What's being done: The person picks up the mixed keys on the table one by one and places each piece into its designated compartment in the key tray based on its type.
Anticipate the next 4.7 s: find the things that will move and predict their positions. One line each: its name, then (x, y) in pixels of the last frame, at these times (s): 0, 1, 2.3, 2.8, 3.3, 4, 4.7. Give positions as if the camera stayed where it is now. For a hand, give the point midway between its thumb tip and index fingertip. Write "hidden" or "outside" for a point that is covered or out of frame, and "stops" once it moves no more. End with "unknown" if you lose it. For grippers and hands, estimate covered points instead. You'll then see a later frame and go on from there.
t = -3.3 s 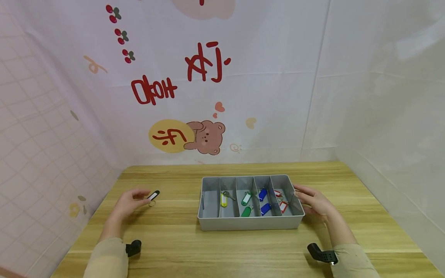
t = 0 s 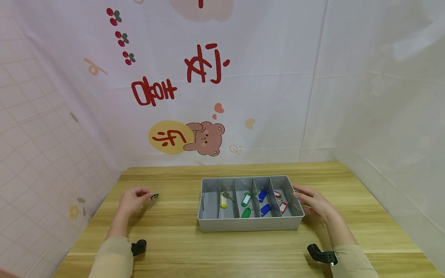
key with black tag: (154, 197) (166, 191) (186, 186) (195, 184) (204, 186) (211, 189) (210, 194)
left hand: (151, 196) (163, 185) (183, 179) (193, 177) (204, 179) (212, 182) (210, 186)

